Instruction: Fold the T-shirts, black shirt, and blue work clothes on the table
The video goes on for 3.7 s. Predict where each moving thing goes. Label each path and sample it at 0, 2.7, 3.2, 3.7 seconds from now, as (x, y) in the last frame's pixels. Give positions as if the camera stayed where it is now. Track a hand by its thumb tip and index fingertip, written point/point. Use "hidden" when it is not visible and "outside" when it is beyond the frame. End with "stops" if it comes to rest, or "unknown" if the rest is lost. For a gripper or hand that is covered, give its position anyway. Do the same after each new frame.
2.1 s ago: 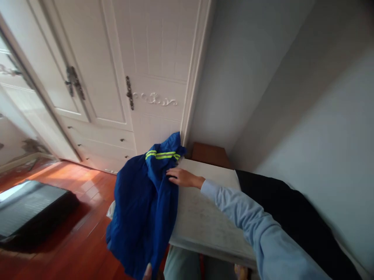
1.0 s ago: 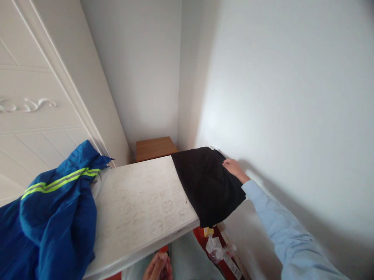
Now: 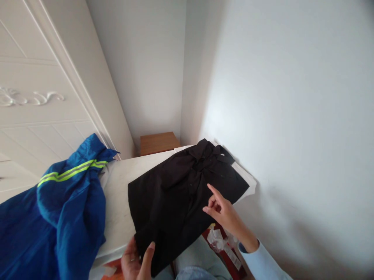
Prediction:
black shirt: (181, 198) hidden outside (9, 263)

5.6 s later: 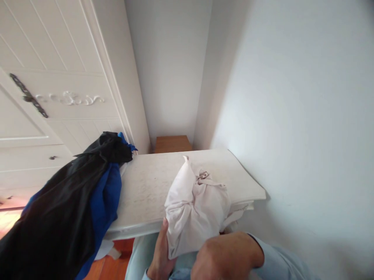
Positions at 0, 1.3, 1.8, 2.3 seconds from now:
white T-shirt with red leaf logo: (196, 210) (131, 242) (109, 231) (63, 171)
left hand: (169, 217)/(186, 215) (37, 275)/(81, 248) outside outside

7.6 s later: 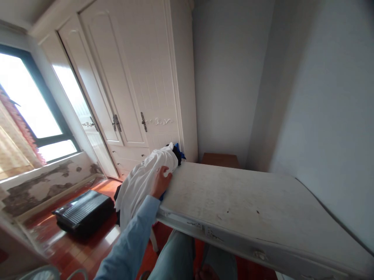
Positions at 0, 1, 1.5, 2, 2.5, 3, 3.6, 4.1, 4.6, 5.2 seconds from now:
white T-shirt with red leaf logo: (143, 179) (187, 200) (215, 213) (209, 209) (220, 202) (207, 213) (209, 206) (214, 209) (213, 205) (213, 213)
left hand: (171, 176)/(171, 172) (171, 122)/(169, 130) (129, 120)/(134, 130) (178, 152)/(176, 149) (206, 208)/(205, 195) (194, 207)/(193, 199) (201, 191)/(201, 185) (198, 189)/(199, 183) (188, 163)/(186, 167) (182, 158)/(180, 159)

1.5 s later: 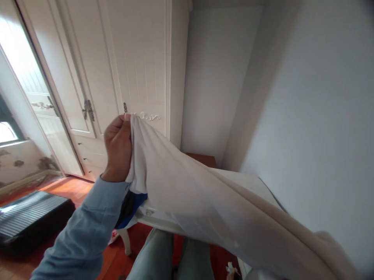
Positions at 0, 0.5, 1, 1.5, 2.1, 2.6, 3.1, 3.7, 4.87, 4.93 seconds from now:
white T-shirt with red leaf logo: (213, 206) (195, 206) (202, 199) (192, 210) (192, 204) (197, 206) (197, 202) (195, 210) (199, 207) (199, 210)
left hand: (132, 114)/(135, 124) (167, 151)/(166, 147) (191, 206)/(189, 193) (179, 205)/(178, 198) (185, 190)/(185, 184) (183, 188)/(184, 182) (175, 162)/(173, 166) (167, 157)/(165, 158) (195, 179)/(195, 173) unknown

